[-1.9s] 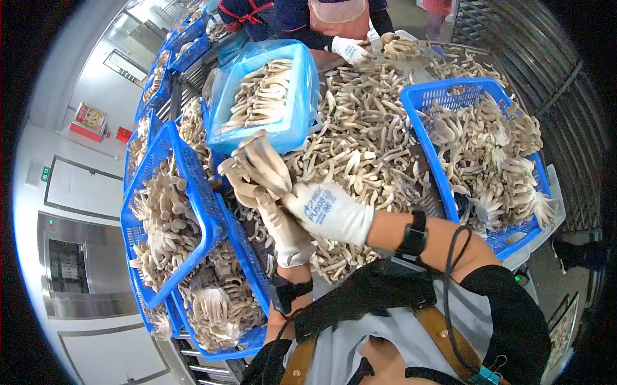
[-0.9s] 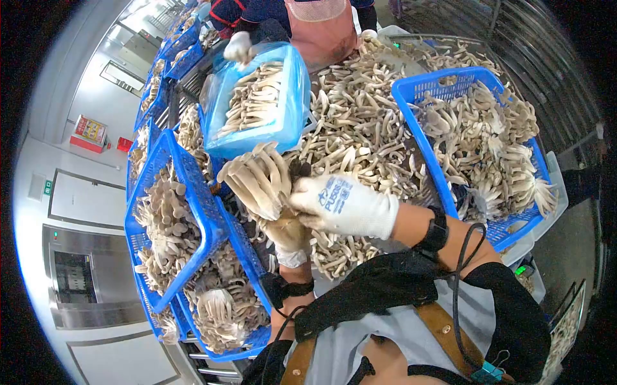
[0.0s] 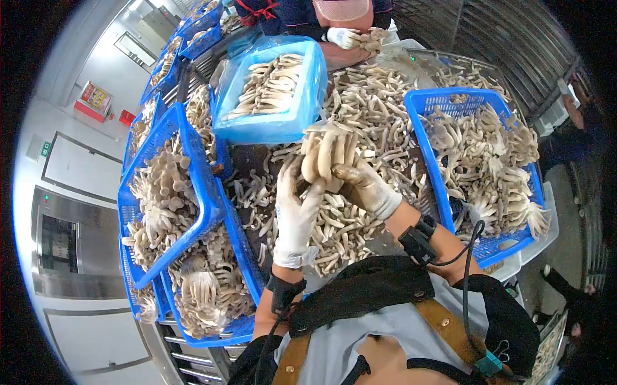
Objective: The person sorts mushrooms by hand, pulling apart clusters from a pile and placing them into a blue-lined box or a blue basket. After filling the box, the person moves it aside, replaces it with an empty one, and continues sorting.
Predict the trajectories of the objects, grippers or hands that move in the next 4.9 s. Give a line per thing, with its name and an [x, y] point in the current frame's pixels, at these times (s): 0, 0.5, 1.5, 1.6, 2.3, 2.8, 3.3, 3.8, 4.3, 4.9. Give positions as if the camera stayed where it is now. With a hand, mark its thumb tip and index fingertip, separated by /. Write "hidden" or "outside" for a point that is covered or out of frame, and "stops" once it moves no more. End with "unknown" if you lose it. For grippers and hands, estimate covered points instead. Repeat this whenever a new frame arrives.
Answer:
bunch of long mushrooms: [328, 152] [337, 148] [330, 170] [324, 169] [332, 149] [294, 48] [283, 54] stops
handful of long mushrooms: hidden hidden hidden hidden [311, 174] [303, 177] [301, 186] [305, 180] [304, 180] [307, 185]
left hand: [321, 180]/[298, 155] [314, 171]/[311, 159] [329, 181]/[315, 166] [325, 177]/[315, 163] [294, 169]/[303, 166] [300, 175]/[303, 173] [299, 187]/[299, 183] [303, 180]/[303, 174] [301, 182]/[302, 176] [304, 187]/[307, 183]
right hand: [339, 169]/[324, 143] [353, 168]/[346, 135] [335, 184]/[335, 160] [329, 191]/[334, 159] [338, 152]/[331, 143] [296, 62]/[291, 45] [291, 54]/[286, 47] [292, 53]/[289, 46] [287, 57]/[289, 50] [283, 60]/[285, 55]

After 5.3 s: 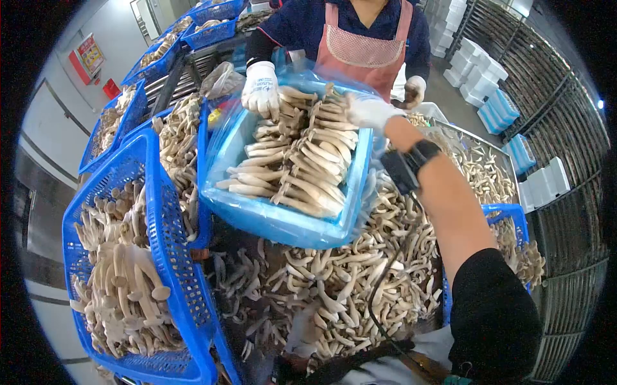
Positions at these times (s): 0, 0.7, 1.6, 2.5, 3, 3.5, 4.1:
handful of long mushrooms: [324, 298] [421, 293] [427, 298] [430, 275] [430, 282] [371, 332] [379, 308]
left hand: [317, 309]/[317, 298] [405, 325]/[402, 304] [352, 331]/[346, 315] [357, 309]/[350, 285] [302, 354]/[277, 342] [325, 356]/[313, 343] [346, 350]/[328, 332]
right hand: [350, 114]/[350, 106] [414, 311]/[412, 291] [421, 300]/[434, 282] [421, 280]/[429, 256] [412, 294]/[427, 278] [374, 331]/[365, 322] [376, 318]/[375, 303]

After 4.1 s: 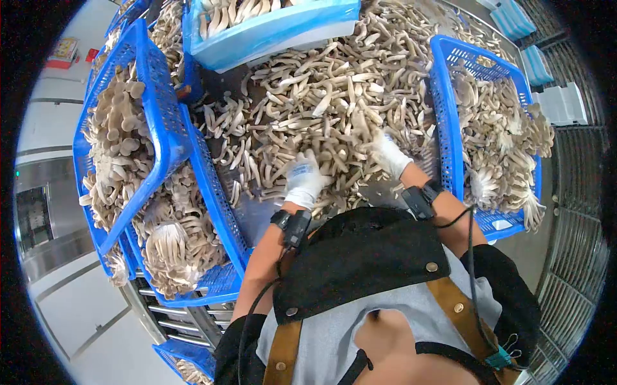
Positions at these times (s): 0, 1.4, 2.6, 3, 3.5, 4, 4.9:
handful of long mushrooms: [364, 135] [333, 135] [320, 143] [332, 143] [336, 145] [338, 153] [338, 121]
left hand: [329, 177]/[309, 155] [348, 159]/[325, 127] [333, 163]/[315, 135] [343, 166]/[314, 132] [319, 155]/[326, 141] [327, 154]/[331, 149] [339, 144]/[323, 121]
right hand: [361, 144]/[361, 130] [349, 142]/[354, 109] [364, 122]/[358, 112] [348, 144]/[346, 125] [348, 138]/[348, 116] [339, 147]/[335, 144] [334, 116]/[329, 120]

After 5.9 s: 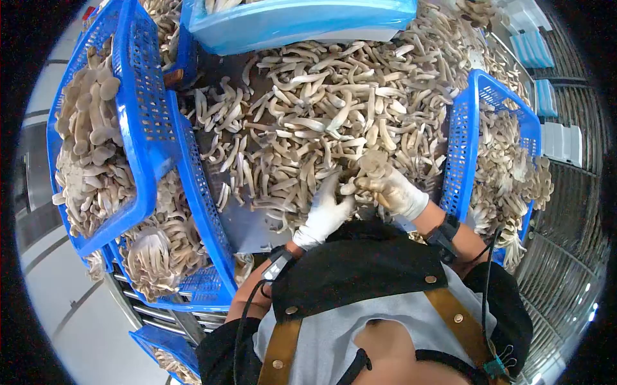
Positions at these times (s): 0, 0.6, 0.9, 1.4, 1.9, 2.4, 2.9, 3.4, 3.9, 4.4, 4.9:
handful of long mushrooms: [366, 173] [294, 115] [315, 110] [367, 170] [372, 178] [378, 184] [359, 170] [342, 161] [349, 148] outside outside
left hand: [351, 192]/[344, 173] [302, 185]/[292, 172] [273, 146]/[263, 135] [290, 155]/[276, 131] [290, 149]/[270, 128] [290, 145]/[293, 131] [336, 176]/[336, 155] [329, 163]/[322, 144] [368, 176]/[333, 130] outside outside
right hand: [366, 180]/[353, 175] [297, 118]/[294, 104] [323, 122]/[321, 103] [361, 153]/[365, 128] [368, 164]/[364, 164] [376, 169]/[371, 166] [351, 187]/[357, 145] [339, 171]/[346, 124] [340, 151]/[336, 133] outside outside

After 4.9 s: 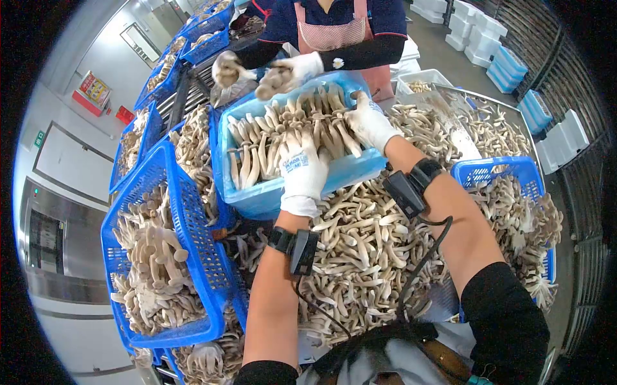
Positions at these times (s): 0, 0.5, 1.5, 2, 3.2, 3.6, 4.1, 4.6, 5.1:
bunch of loose mushrooms: hidden hidden hidden hidden [318, 346] [309, 342] [305, 345] [300, 343] [304, 351]
left hand: [319, 155]/[305, 130] [320, 156]/[307, 135] outside outside [313, 339]/[319, 336] [300, 338]/[303, 337] [296, 345]/[300, 340] [306, 338]/[317, 335] [301, 351]/[310, 349]
right hand: [347, 115]/[352, 100] [346, 126]/[343, 122] [369, 312]/[361, 301] [348, 360]/[340, 355] [304, 310]/[297, 301] [315, 312]/[312, 309] [296, 319]/[290, 315] [308, 354]/[306, 341] [285, 310]/[286, 307]

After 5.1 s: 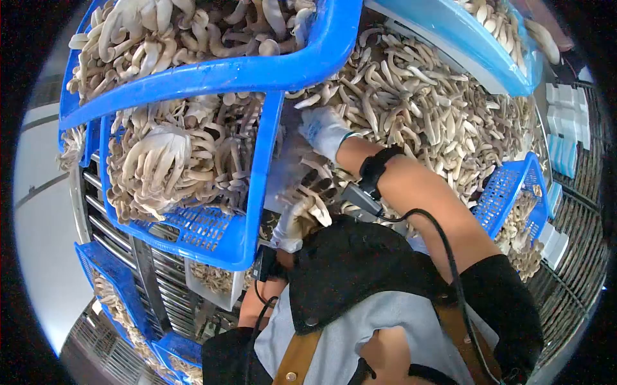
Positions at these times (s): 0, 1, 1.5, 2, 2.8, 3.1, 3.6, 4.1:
bunch of loose mushrooms: [308, 200] [302, 177] [310, 190] [314, 204] [358, 184] [373, 191] [397, 235] [416, 254]
left hand: [306, 197]/[317, 201] [312, 171]/[312, 166] [305, 185]/[307, 197] [309, 202]/[326, 212] [360, 197]/[370, 168] [366, 211]/[370, 176] [388, 247]/[406, 229] [421, 233]/[433, 213]
right hand: [310, 133]/[310, 130] [339, 146]/[337, 133] [361, 140]/[368, 123] [365, 96]/[364, 86] [389, 182]/[389, 149] [404, 199]/[400, 181] [406, 211]/[393, 187] [423, 227]/[421, 202]

